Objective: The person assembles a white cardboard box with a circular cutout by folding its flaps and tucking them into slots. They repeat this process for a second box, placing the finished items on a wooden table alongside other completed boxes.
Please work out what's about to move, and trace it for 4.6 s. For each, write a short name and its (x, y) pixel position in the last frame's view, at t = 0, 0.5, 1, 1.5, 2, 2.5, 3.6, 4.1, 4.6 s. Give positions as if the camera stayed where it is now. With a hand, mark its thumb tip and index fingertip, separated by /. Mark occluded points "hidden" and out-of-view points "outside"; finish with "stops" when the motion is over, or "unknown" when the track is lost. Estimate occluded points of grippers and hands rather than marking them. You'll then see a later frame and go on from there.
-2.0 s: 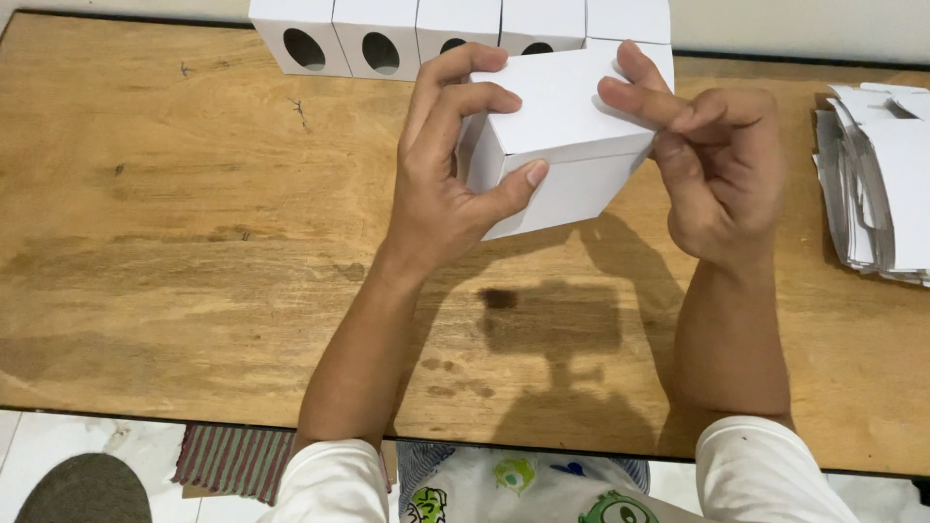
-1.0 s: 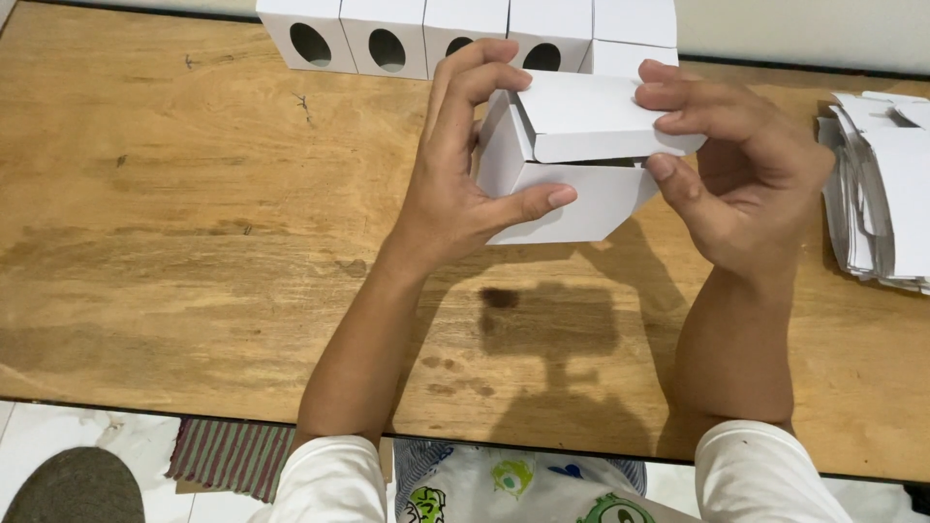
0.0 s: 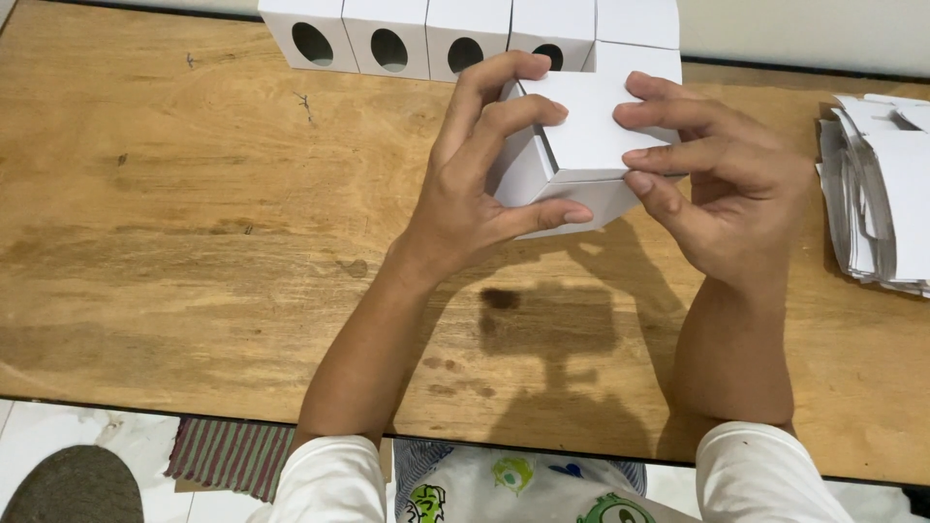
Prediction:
white cardboard box with oval cutout: (581, 153) (579, 147) (567, 137) (587, 129) (592, 119) (579, 109) (580, 98) (570, 123) (569, 187)
left hand: (588, 213)/(559, 114) (588, 199)/(563, 129) (581, 207)/(573, 178) (560, 222)/(542, 203) (569, 221)/(560, 123) (572, 208)/(564, 146) (612, 241)/(578, 91) (593, 214)/(575, 132) (505, 198)/(547, 118)
right hand: (628, 175)/(634, 162) (621, 180)/(629, 166) (631, 170)/(594, 165) (727, 173)/(665, 33) (627, 214)/(668, 171) (652, 192)/(664, 167) (586, 232)/(618, 107) (624, 169)/(629, 168) (664, 261)/(684, 136)

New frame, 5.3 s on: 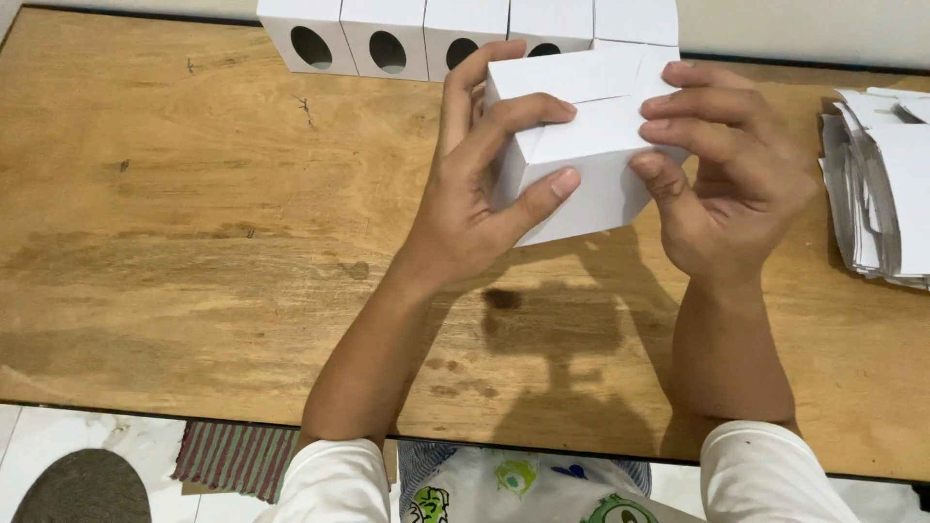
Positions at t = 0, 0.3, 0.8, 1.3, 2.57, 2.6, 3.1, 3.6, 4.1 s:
white cardboard box with oval cutout: (581, 145) (582, 153) (593, 153) (594, 166) (593, 178) (593, 179) (597, 180) (605, 173) (579, 141)
left hand: (571, 175)/(570, 121) (574, 178)/(580, 135) (526, 154)/(525, 135) (534, 164)/(526, 142) (505, 166)/(508, 160) (506, 165)/(506, 163) (510, 165)/(511, 178) (546, 234)/(523, 83) (541, 166)/(534, 87)
right hand: (640, 152)/(652, 128) (646, 154)/(656, 146) (707, 171)/(704, 124) (706, 182)/(701, 157) (716, 174)/(706, 161) (716, 171)/(706, 160) (715, 167)/(705, 156) (720, 97)/(707, 86) (701, 170)/(678, 80)

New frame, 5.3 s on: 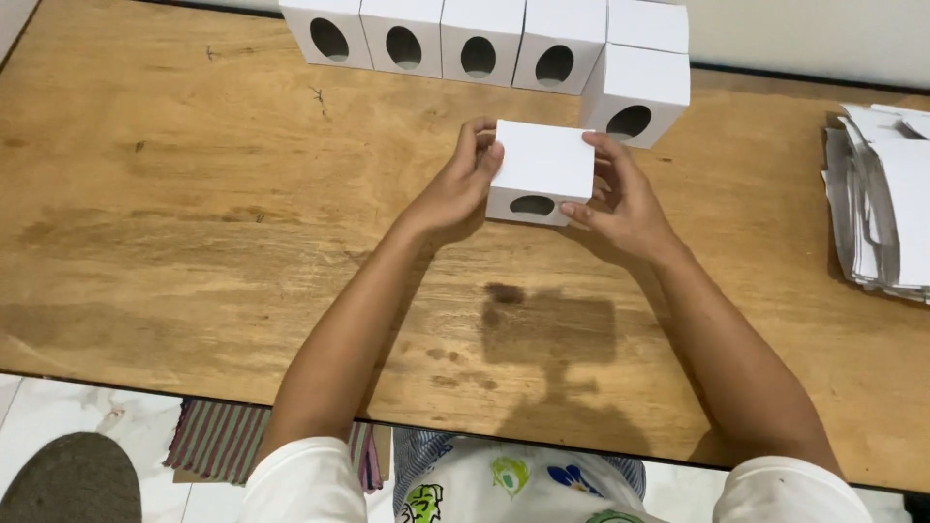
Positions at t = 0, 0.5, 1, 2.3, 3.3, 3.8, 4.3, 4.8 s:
white cardboard box with oval cutout: (541, 173) (534, 169) (545, 112) (559, 81) stops
flat white cardboard box blank: (907, 196) (907, 196) (907, 196) (907, 196) (907, 196) (907, 196) (907, 196) outside
left hand: (497, 143)/(499, 126) (501, 180)/(490, 150) (513, 112)/(506, 92) (526, 77)/(517, 62) (639, 165)/(639, 169) (799, 238)/(801, 236) (834, 278)/(838, 274) (843, 274)/(845, 281)
right hand: (564, 209)/(582, 140) (558, 193)/(575, 155) (587, 119)/(577, 116) (604, 101)/(614, 70) (640, 170)/(647, 166) (811, 239)/(816, 235) (878, 264)/(900, 262) (918, 264)/(929, 256)

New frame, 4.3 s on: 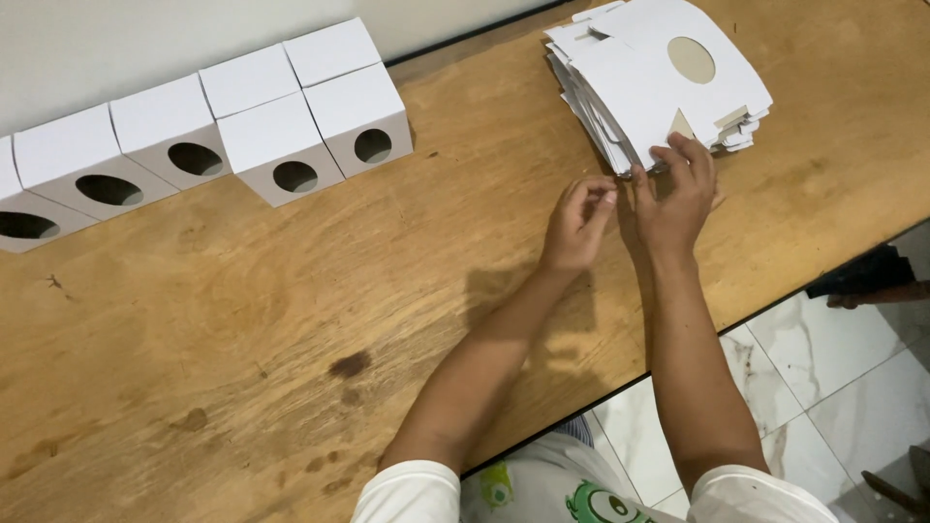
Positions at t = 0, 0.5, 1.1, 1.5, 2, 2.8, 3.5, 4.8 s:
flat white cardboard box blank: (670, 80) (683, 74) (690, 85) (581, 122) (570, 163) (446, 284) (399, 284) (396, 297)
left hand: (612, 195)/(615, 188) (616, 189)/(625, 190) (596, 177)/(604, 166) (541, 156)/(547, 146) (537, 201)/(542, 190) (362, 294)/(364, 273) (364, 298)/(321, 270) (363, 315)/(306, 282)
right hand: (638, 164)/(653, 153) (662, 151)/(667, 139) (639, 159)/(656, 154) (546, 214)/(557, 208) (585, 205)/(593, 196) (425, 322)/(408, 269) (394, 289)/(404, 215) (391, 305)/(396, 228)

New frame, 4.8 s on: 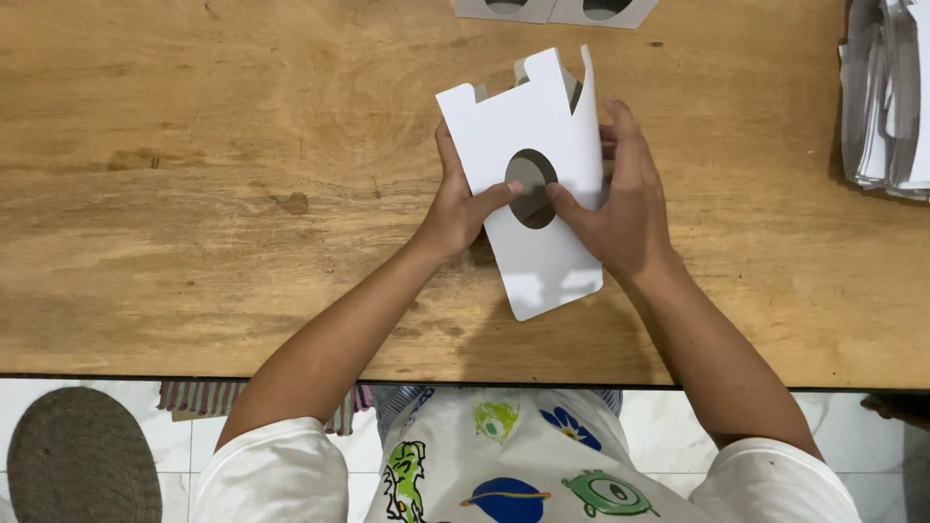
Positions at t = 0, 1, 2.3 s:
flat white cardboard box blank: (530, 182) (520, 177) (595, 167)
left hand: (518, 181)/(466, 115) (510, 153)/(464, 94) (598, 120)/(548, 123)
right hand: (549, 186)/(611, 103) (559, 177)/(581, 129) (582, 150)/(601, 115)

